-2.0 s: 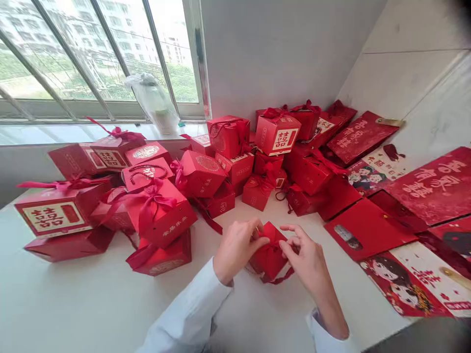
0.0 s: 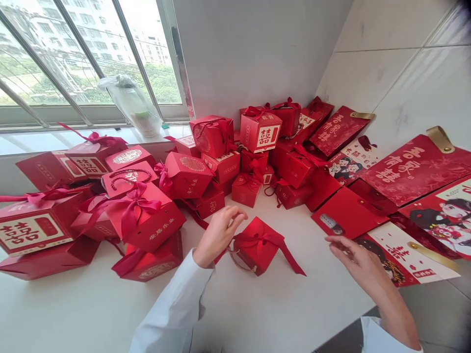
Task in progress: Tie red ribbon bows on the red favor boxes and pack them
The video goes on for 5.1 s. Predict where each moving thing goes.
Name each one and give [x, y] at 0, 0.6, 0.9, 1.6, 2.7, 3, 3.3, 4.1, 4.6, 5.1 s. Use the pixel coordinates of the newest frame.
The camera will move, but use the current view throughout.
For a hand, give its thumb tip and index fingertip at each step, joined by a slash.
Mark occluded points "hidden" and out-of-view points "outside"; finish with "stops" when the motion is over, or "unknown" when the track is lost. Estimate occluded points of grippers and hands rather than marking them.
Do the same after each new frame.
left hand: [244, 214]/[246, 223] [240, 245]/[229, 245] [245, 248]/[234, 249] [261, 231]/[260, 240] [259, 232]/[260, 241] [253, 227]/[252, 232] [248, 243]/[240, 245] [233, 254]/[231, 253] [234, 255]/[232, 254] [244, 249]/[229, 256]
right hand: [331, 246]/[326, 242] [271, 237]/[272, 245] [270, 235]/[269, 238] [267, 240]/[263, 242] [273, 240]/[274, 232] [272, 239]/[273, 227] [268, 239]/[268, 233] [269, 239]/[265, 227] [270, 239]/[265, 229] [267, 238]/[265, 224]

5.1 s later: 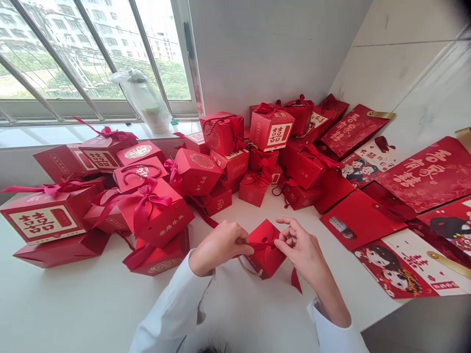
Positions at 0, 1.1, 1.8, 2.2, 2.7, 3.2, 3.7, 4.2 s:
left hand: [253, 249]/[238, 255] [254, 255]/[238, 261] [282, 243]/[286, 245] [278, 243]/[281, 237] [276, 243]/[280, 235] [277, 241]/[270, 234] [280, 251]/[273, 235] [272, 244]/[274, 230]
right hand: [277, 238]/[274, 225] [282, 240]/[276, 227] [281, 241]/[276, 227] [280, 240]/[277, 227] [287, 239]/[288, 225] [294, 241]/[294, 223] [294, 229]/[291, 216] [272, 228]/[278, 205]

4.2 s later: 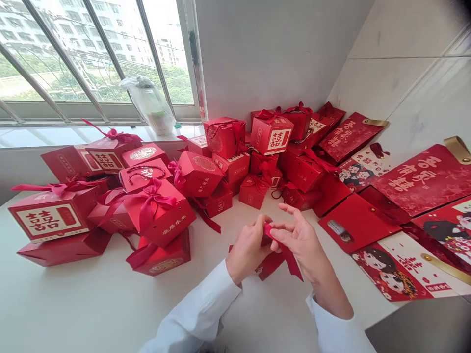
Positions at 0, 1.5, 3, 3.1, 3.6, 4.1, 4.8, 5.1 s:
left hand: [272, 244]/[274, 231] [268, 237]/[271, 228] [275, 245]/[277, 232] [275, 245]/[277, 232] [268, 247]/[275, 248] [278, 244]/[276, 231] [266, 234]/[272, 237] [265, 235]/[269, 238]
right hand: [272, 228]/[278, 206] [300, 223]/[303, 212] [287, 226]/[283, 209] [287, 223]/[284, 207] [283, 220]/[282, 207] [288, 217]/[271, 206] [286, 251]/[280, 243] [277, 246]/[283, 235]

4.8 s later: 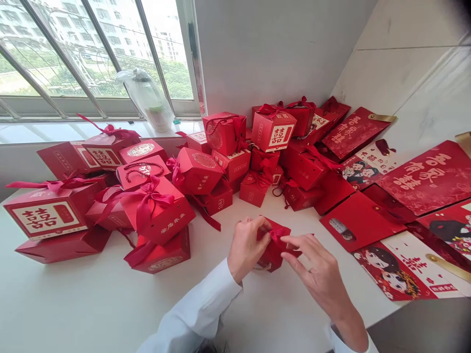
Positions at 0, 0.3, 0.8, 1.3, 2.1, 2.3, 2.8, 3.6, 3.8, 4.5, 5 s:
red favor box with ribbon: [271, 246] [272, 248] [269, 245] [268, 245] [268, 245] [266, 245] [262, 250] [259, 253] stops
left hand: [266, 233]/[272, 236] [266, 234]/[269, 237] [274, 240]/[273, 234] [265, 242]/[272, 245] [266, 236]/[266, 239] [261, 231]/[262, 234] [260, 225]/[263, 229] [243, 247]/[240, 248] [241, 260]/[240, 260] [247, 257]/[239, 260] [228, 257]/[223, 262]
right hand: [287, 251]/[281, 242] [278, 245]/[283, 234] [288, 213]/[289, 207] [285, 232]/[281, 218] [291, 230]/[289, 218] [290, 229]/[289, 216] [281, 245]/[276, 236] [285, 242]/[280, 235] [285, 241]/[281, 235] [274, 247]/[272, 234] [279, 238]/[279, 226]

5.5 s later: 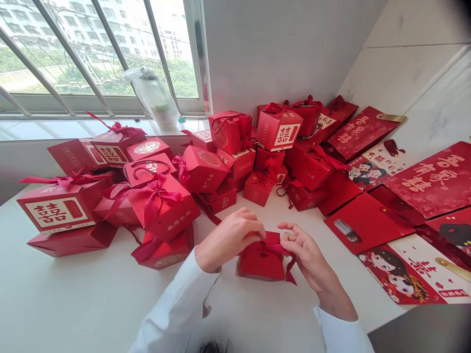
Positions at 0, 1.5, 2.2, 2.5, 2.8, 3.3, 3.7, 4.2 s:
left hand: [259, 234]/[262, 244] [268, 239]/[263, 244] [268, 250]/[268, 247] [269, 239]/[264, 242] [270, 240]/[266, 243] [266, 242]/[266, 247] [264, 242]/[264, 249] unknown
right hand: [279, 239]/[279, 230] [273, 249]/[272, 257] [272, 247]/[270, 254] [273, 248]/[271, 248] [277, 245]/[270, 243] [274, 248]/[276, 256] [275, 249]/[276, 243] [275, 249]/[275, 241]

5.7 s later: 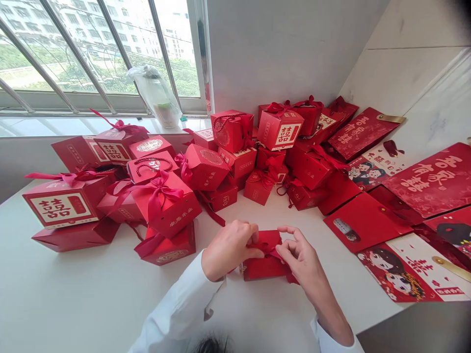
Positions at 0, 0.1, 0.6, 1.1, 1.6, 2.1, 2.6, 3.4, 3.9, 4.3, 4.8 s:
red favor box with ribbon: [264, 256] [264, 255] [264, 255] [264, 255] [264, 255] [265, 255] [266, 254] [268, 236] stops
left hand: [263, 254]/[255, 250] [259, 251]/[255, 250] [245, 241]/[250, 249] [238, 258]/[246, 251] [235, 246]/[241, 237] [240, 249]/[229, 267] [256, 254]/[245, 258] [245, 222]/[251, 223] [246, 219]/[252, 220] [263, 215]/[264, 224] [275, 231]/[274, 220]
right hand: [277, 243]/[277, 232] [277, 243]/[277, 232] [278, 243]/[278, 233] [280, 244]/[279, 236] [279, 244]/[278, 236] [282, 244]/[280, 237] [282, 245]/[280, 237] [283, 224]/[285, 213] [282, 223]/[283, 212] [281, 224]/[281, 217] [281, 226]/[280, 219]

